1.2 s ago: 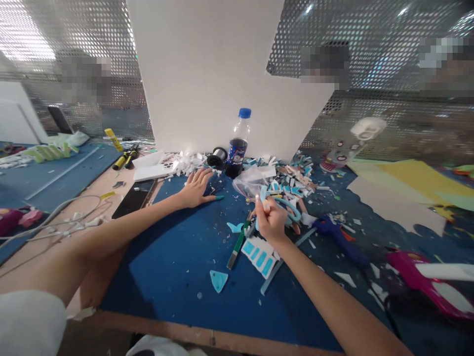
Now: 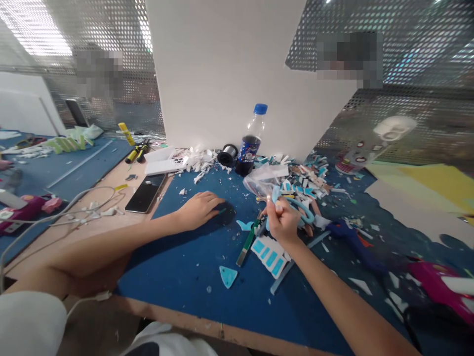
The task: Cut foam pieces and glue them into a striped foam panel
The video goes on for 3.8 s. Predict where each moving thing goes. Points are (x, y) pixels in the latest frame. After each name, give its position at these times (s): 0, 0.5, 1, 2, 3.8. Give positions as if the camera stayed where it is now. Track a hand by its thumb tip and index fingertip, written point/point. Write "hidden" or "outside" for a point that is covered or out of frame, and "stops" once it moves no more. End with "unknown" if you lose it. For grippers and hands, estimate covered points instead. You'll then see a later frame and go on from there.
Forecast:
blue triangular foam piece: (227, 276) (227, 276) (227, 276) (227, 276) (210, 205)
light blue foam strip: (275, 196) (251, 196) (224, 174) (218, 186) (218, 186)
left hand: (219, 212)/(225, 202) (220, 205)/(217, 204) (215, 210)/(214, 204) (214, 212)/(213, 205) (214, 209)/(203, 204)
right hand: (268, 200)/(269, 211) (251, 207)/(261, 215) (226, 184)/(234, 185) (197, 162)/(196, 164) unknown

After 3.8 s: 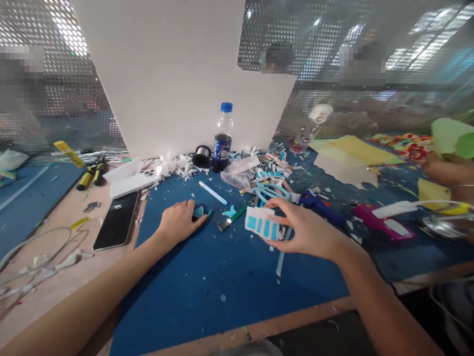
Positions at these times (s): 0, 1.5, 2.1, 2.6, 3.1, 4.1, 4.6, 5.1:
blue triangular foam piece: (199, 211) (177, 184) (181, 185) (182, 187) (182, 187) (184, 190) (184, 192) (184, 195)
peach foam strip: hidden (243, 195) (247, 206) stops
left hand: (204, 213)/(191, 212) (179, 188)/(178, 195) (183, 189)/(178, 183) (185, 190)/(183, 186) (185, 191)/(183, 185) (187, 194)/(182, 190) (198, 216)/(199, 206) (203, 226)/(204, 204)

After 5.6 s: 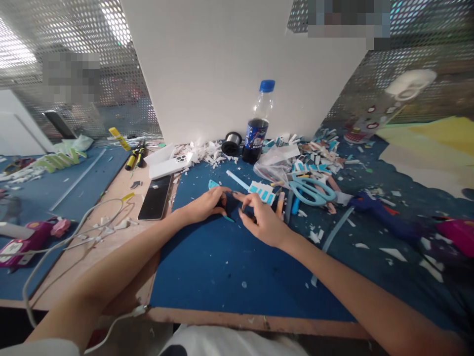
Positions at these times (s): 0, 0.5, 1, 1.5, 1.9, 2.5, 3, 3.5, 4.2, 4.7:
blue triangular foam piece: (213, 184) (213, 184) (213, 184) (213, 184) (213, 184) (210, 178) (218, 188) (229, 201) (231, 200) (231, 204)
left hand: (229, 210)/(232, 193) (229, 217)/(230, 193) (228, 209)/(232, 192) (230, 200)/(226, 184) (236, 199)/(233, 190) (217, 189)/(212, 168) (231, 193)/(230, 182) (236, 210)/(237, 193) (237, 211)/(234, 193) (240, 217)/(236, 197)
right hand: (241, 213)/(245, 210) (246, 201)/(253, 199) (246, 200)/(253, 201) (239, 200)/(240, 203) (238, 201)/(241, 216) (246, 193)/(245, 206) (245, 195)/(244, 204) (246, 198)/(248, 209) (243, 199)/(248, 213) (238, 204)/(244, 219)

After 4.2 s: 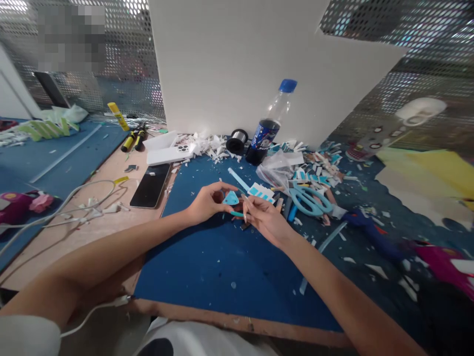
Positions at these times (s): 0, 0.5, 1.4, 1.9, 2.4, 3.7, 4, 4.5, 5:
left hand: (237, 211)/(236, 191) (239, 218)/(236, 197) (239, 218)/(236, 202) (240, 216)/(236, 195) (239, 215)/(239, 193) (227, 185)/(235, 194) (231, 192)/(240, 193) (235, 217)/(235, 196) (237, 216)/(236, 198)
right hand: (246, 200)/(249, 215) (241, 204)/(243, 220) (237, 207)/(240, 217) (240, 202)/(239, 212) (243, 201)/(242, 210) (256, 195)/(252, 200) (254, 195)/(251, 202) (244, 202)/(242, 210) (240, 204)/(240, 213)

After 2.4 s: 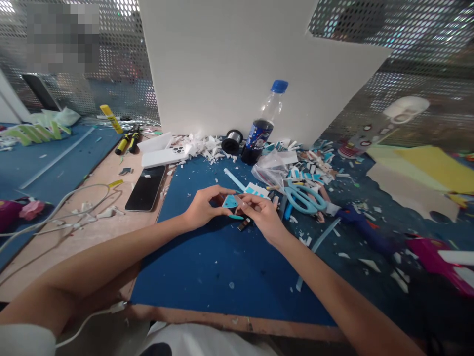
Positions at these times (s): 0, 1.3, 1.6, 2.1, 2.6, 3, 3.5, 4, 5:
blue triangular foam piece: (230, 202) (222, 192) (226, 195) (229, 203) stops
left hand: (235, 215)/(234, 193) (223, 185)/(231, 194) (226, 192)/(236, 193) (232, 217)/(231, 196) (233, 216)/(232, 198) stops
right hand: (238, 201)/(238, 210) (251, 195)/(247, 200) (250, 195)/(246, 201) (239, 202)/(238, 210) (235, 205)/(236, 213) (235, 203)/(237, 212) (239, 200)/(239, 210) (239, 200)/(239, 209) (235, 203)/(237, 212)

